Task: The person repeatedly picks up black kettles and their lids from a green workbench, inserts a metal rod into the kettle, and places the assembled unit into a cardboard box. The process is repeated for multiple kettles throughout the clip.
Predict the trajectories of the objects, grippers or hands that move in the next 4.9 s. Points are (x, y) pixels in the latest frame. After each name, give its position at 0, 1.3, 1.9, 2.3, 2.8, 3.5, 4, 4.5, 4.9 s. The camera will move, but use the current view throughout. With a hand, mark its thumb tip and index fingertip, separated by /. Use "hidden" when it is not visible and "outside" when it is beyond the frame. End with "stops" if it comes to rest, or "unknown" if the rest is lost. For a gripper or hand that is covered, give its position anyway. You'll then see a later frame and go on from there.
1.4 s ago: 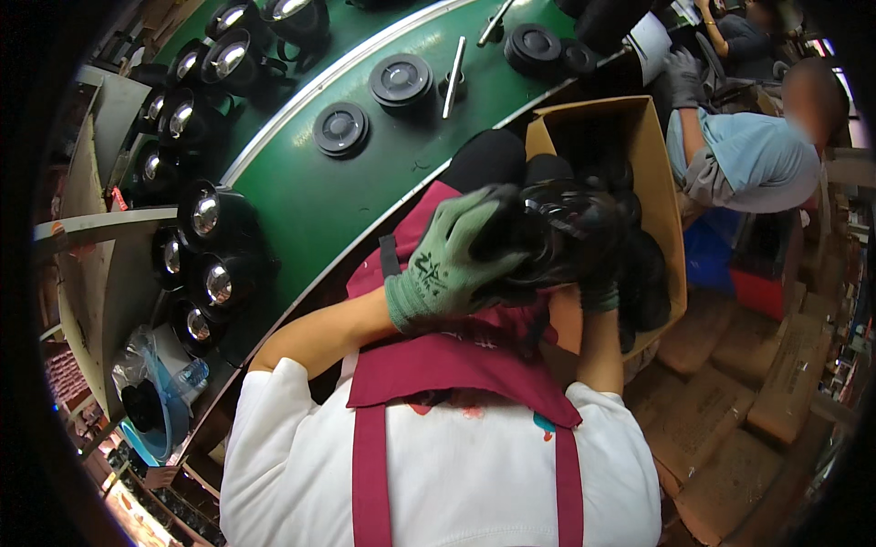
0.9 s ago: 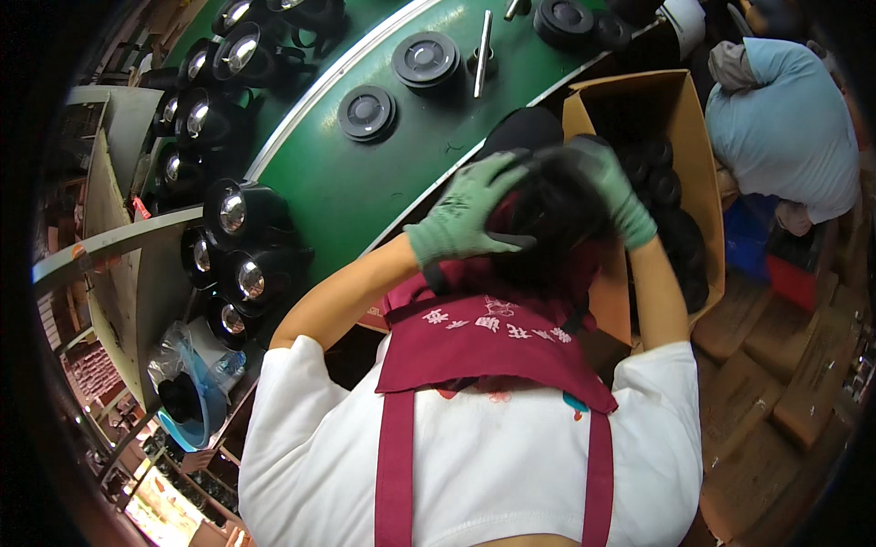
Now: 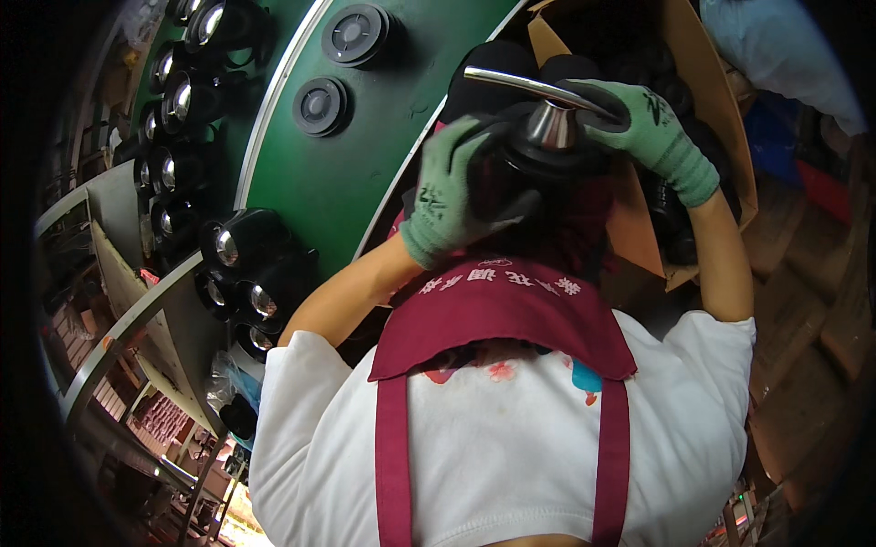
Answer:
black kettle: (537, 178) (519, 179) (513, 185) (521, 181) (540, 183) stops
metal T-handle tool: (547, 104) (540, 119) (499, 85) (522, 90) (538, 76) (538, 75) (541, 70) (537, 76) (535, 75)
left hand: (517, 196)/(502, 125) (544, 60)/(523, 16) (543, 141)/(503, 123) (539, 137)/(491, 106) (564, 142)/(507, 113) (561, 139)/(511, 114) (559, 135)/(520, 114) stops
right hand: (587, 126)/(573, 82) (573, 81)/(562, 49) (488, 62)/(488, 61) (541, 4)/(559, 2) (522, 4)/outside outside outside outside outside

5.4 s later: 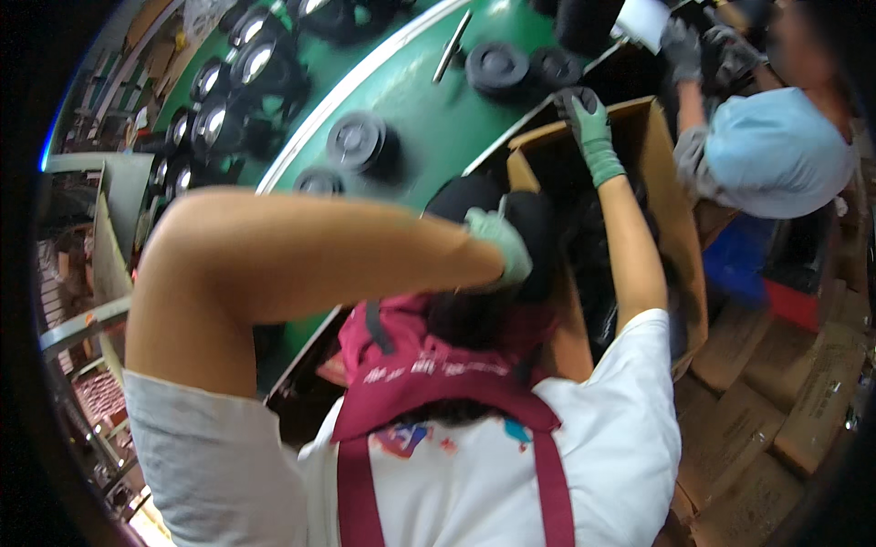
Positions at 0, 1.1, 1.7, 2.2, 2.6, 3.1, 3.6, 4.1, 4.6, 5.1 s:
black kettle: (472, 308) (445, 284) (474, 298) (467, 309) (468, 304) (489, 286) (410, 223) outside outside outside
metal T-handle tool: (501, 216) (450, 205) (503, 254) (482, 270) (496, 283) (520, 135) (440, 120) stops
left hand: (511, 275)/(488, 234) (483, 249)/(449, 222) (475, 288)/(485, 242) (459, 265)/(499, 255) (521, 275)/(542, 284) (447, 302)/(482, 242) (368, 251)/(336, 197) (372, 82)/(362, 65) (366, 115)/(371, 85) (369, 118)/(373, 87)
right hand: (565, 93)/(559, 92) (442, 192)/(443, 181) (522, 266)/(527, 258) (500, 290)/(499, 306) (481, 304)/(479, 317) (507, 160)/(515, 176) (474, 142)/(481, 124) outside outside outside

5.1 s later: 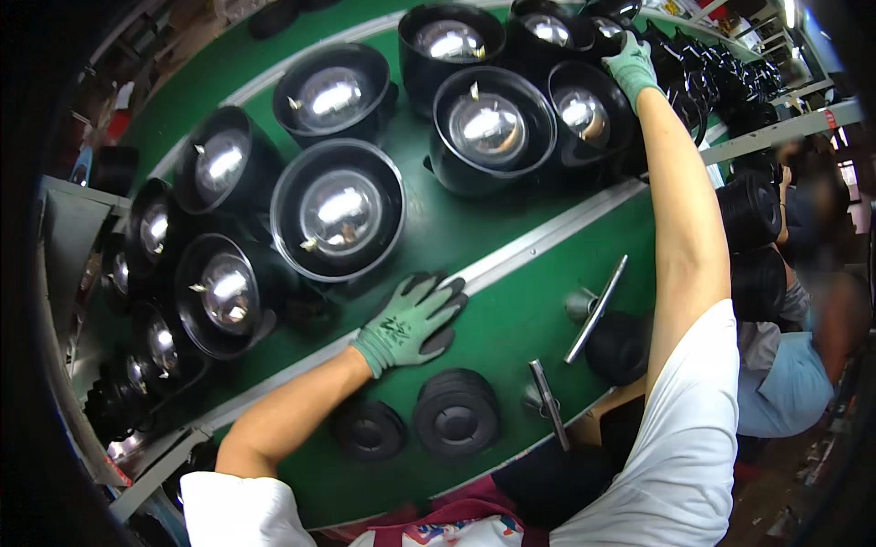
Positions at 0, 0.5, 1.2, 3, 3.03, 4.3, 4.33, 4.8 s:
black kettle: (663, 146) (710, 163) hidden hidden hidden hidden hidden hidden
black kettle: (606, 27) (721, 65) outside outside outside outside outside outside
left hand: (446, 339)/(464, 298) (449, 330)/(471, 294) (438, 531)/(447, 497) (414, 536)/(423, 511) (414, 536)/(423, 511) (422, 530)/(427, 509) (419, 532)/(425, 512) outside/(426, 537)
right hand: (598, 59)/(615, 32) (761, 153)/(785, 141) outside outside outside outside outside outside

